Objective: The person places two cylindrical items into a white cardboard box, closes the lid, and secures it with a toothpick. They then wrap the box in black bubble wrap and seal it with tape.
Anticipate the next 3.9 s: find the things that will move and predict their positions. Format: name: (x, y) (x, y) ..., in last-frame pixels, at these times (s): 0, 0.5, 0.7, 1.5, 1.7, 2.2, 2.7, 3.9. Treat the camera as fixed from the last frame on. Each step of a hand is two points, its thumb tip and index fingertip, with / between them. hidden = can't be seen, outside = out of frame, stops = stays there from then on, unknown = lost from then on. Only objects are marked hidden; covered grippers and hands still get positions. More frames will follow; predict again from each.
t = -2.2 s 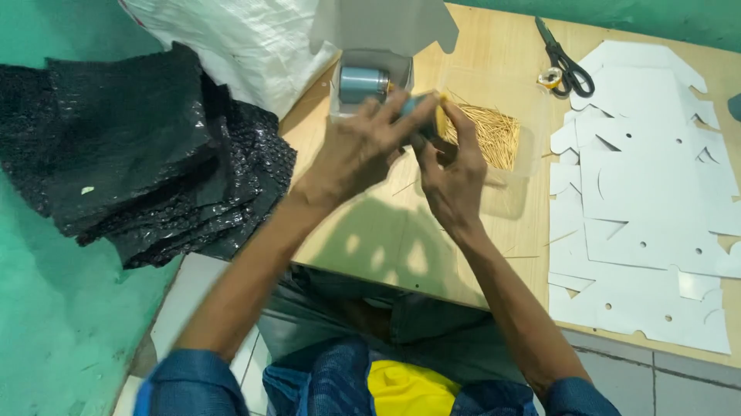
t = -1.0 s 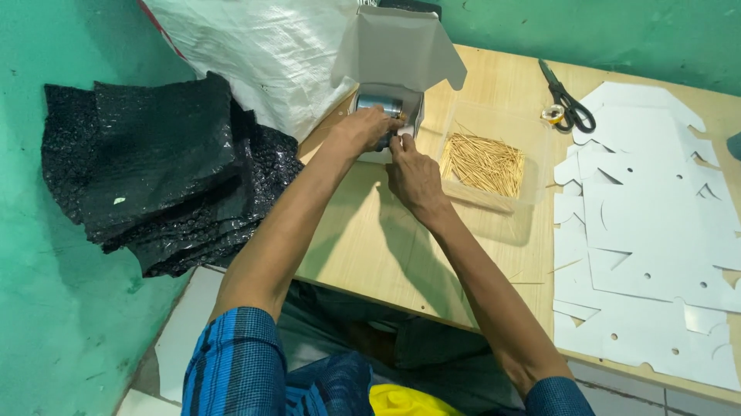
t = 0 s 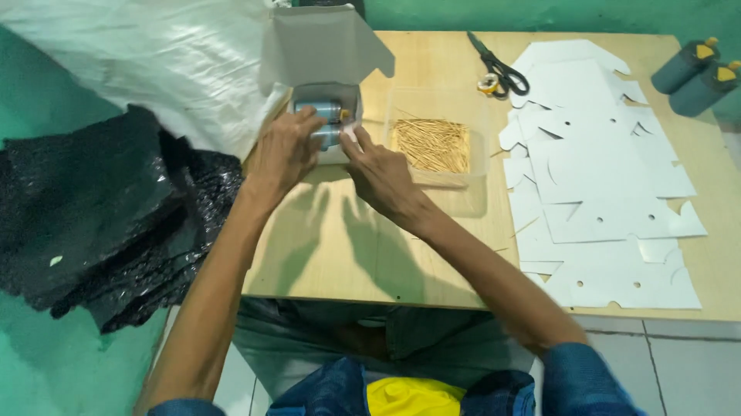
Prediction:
blue bottle with yellow cap: (328, 136) (311, 188) (311, 188) (311, 188) (311, 188) (311, 188) (330, 175) hidden
white cardboard box: (325, 116) (325, 116) (325, 116) (325, 116) (325, 116) (311, 157) (356, 159) (366, 171)
clear plastic tub of toothpicks: (434, 141) (425, 140) (428, 118) (433, 71) (433, 76) (401, 98) stops
left hand: (319, 140)/(326, 126) (398, 181)/(413, 168) (398, 152)/(411, 143) (405, 118)/(422, 77) (398, 125)/(422, 81) (300, 167)/(268, 136) (321, 159)/(305, 137) (364, 181)/(349, 193)
right hand: (355, 171)/(343, 135) (449, 177)/(449, 174) (450, 154)/(449, 153) (446, 90)/(450, 89) (454, 99)/(455, 64) (330, 211)/(325, 177) (334, 221)/(322, 210) (393, 191)/(399, 159)

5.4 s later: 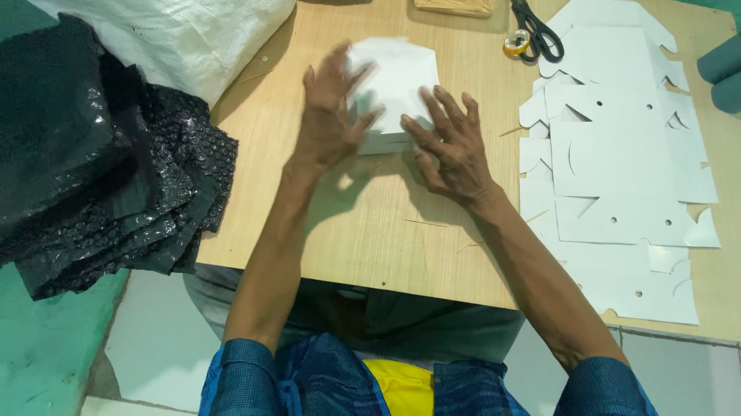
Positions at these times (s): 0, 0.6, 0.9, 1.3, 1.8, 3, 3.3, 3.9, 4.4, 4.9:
white cardboard box: (391, 96) (404, 94) (394, 98) (393, 93) (406, 89) (409, 88) (410, 88) (410, 87) (408, 91) (410, 100)
left hand: (383, 110)/(348, 46) (400, 128)/(390, 70) (391, 126)/(373, 63) (385, 115)/(375, 68) (375, 103)/(382, 93) (395, 121)/(390, 91) (394, 122)/(390, 89) (390, 105)/(375, 70) (388, 107)/(380, 119) (370, 86)/(379, 74)
right hand: (418, 146)/(404, 118) (445, 129)/(478, 76) (423, 144)/(421, 109) (407, 135)/(401, 111) (435, 122)/(440, 89) (428, 133)/(435, 110) (427, 135)/(433, 116) (426, 133)/(432, 117) (446, 120)/(452, 95) (467, 108)/(470, 90)

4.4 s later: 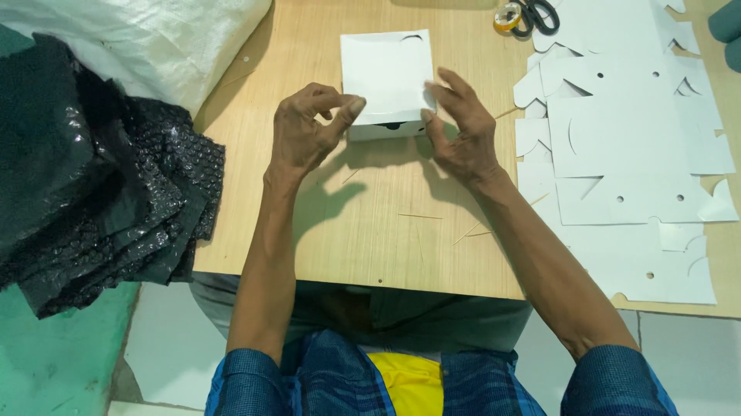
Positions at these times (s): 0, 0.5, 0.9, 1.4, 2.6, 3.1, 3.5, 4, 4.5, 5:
white cardboard box: (387, 83) (392, 91) (399, 112) (407, 106) (402, 110) (402, 110) (403, 114) (405, 113) (414, 100) (430, 107)
left hand: (361, 104)/(357, 115) (346, 81)/(355, 68) (375, 73)/(373, 36) (377, 76)/(386, 60) (369, 79)/(383, 67) (370, 76)/(383, 66) (370, 78)/(385, 56) (384, 89)/(383, 61) (397, 73)/(397, 57) (412, 78)/(424, 62)
right hand: (426, 110)/(430, 84) (446, 97)/(448, 77) (442, 98)/(441, 70) (423, 162)/(432, 185) (414, 150)/(425, 140) (406, 155)/(394, 142) (411, 158)/(394, 141) (441, 144)/(422, 118) (402, 149)/(402, 134) (400, 146)/(395, 144)

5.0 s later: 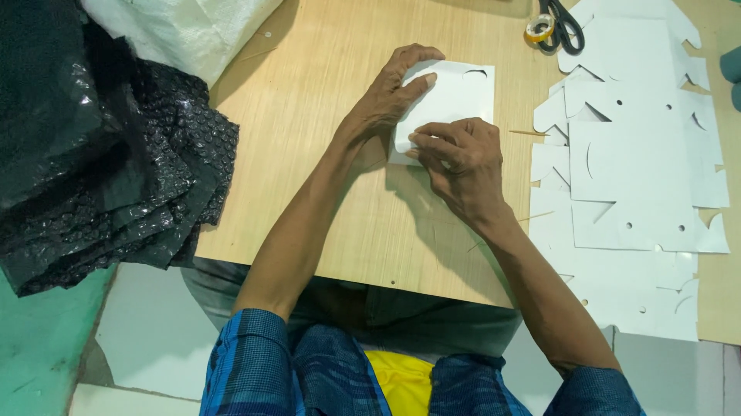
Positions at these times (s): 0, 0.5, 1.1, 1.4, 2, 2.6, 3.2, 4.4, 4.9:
white cardboard box: (446, 109) (447, 110) (439, 109) (438, 100) (435, 97) (433, 99) (439, 98) (434, 96) (437, 86)
left hand: (429, 76)/(442, 62) (430, 81)/(447, 62) (427, 65)/(430, 39) (439, 147)/(448, 118) (436, 139)/(447, 129) (438, 127)/(447, 131) (449, 130)/(448, 132) (402, 116)/(401, 120) (383, 98)/(392, 100)
right hand: (415, 145)/(410, 142) (425, 133)/(419, 137) (464, 142)/(462, 124) (463, 138)/(459, 130) (461, 162)/(459, 154) (453, 163)/(438, 134) (454, 164)/(444, 154) (475, 135)/(470, 134) (467, 131)/(460, 128)

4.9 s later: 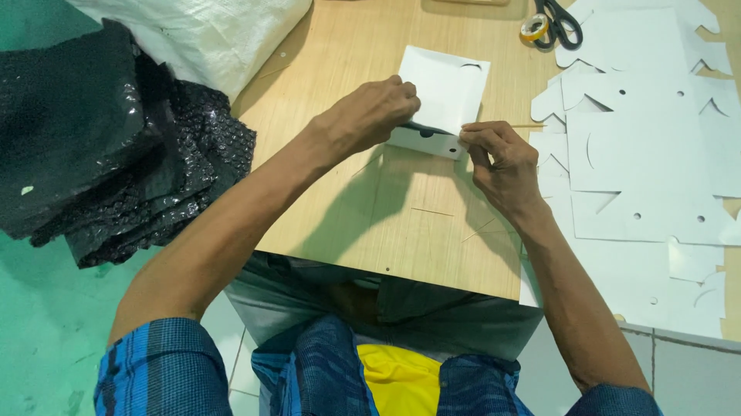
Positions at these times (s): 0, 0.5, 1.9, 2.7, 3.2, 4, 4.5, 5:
white cardboard box: (439, 99) (444, 100) (433, 99) (425, 114) (432, 110) (431, 110) (435, 110) (423, 90)
left hand: (390, 113)/(399, 115) (408, 124)/(402, 126) (402, 93)/(380, 49) (400, 86)/(393, 54) (396, 65)/(396, 37) (374, 63)/(388, 39) (368, 54)/(400, 82) (346, 58)/(364, 48)
right hand: (469, 140)/(461, 138) (474, 140)/(469, 139) (513, 94)/(511, 69) (458, 102)/(485, 67) (471, 90)/(495, 55) (501, 75)/(499, 55) (441, 153)/(466, 60) (500, 77)/(516, 51)

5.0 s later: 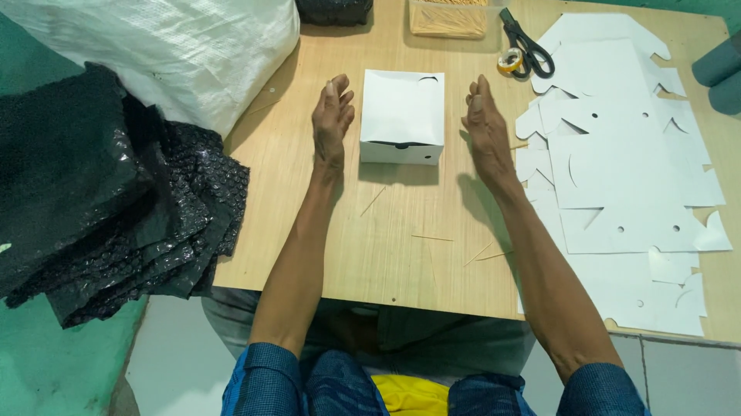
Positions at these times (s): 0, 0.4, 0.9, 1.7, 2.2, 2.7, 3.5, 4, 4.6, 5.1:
white cardboard box: (402, 114) (404, 115) (403, 115) (414, 114) (483, 92) (629, 130) (599, 142) (595, 150) (595, 150) hidden
left hand: (328, 88)/(343, 76) (359, 99)/(356, 76) (361, 95)/(357, 73) (393, 106)/(381, 70) (465, 81)/(451, 40) (604, 109)/(574, 69) (580, 126)/(554, 94) (584, 120)/(544, 86) (354, 163)/(303, 111) (146, 211)/(30, 189)
right hand: (474, 101)/(485, 76) (473, 111)/(459, 83) (458, 106)/(449, 84) (467, 100)/(458, 77) (541, 90)/(542, 50) outside/(707, 90) (692, 134)/(670, 108) (685, 133)/(676, 109) (510, 179)/(552, 96) (195, 223)/(146, 169)

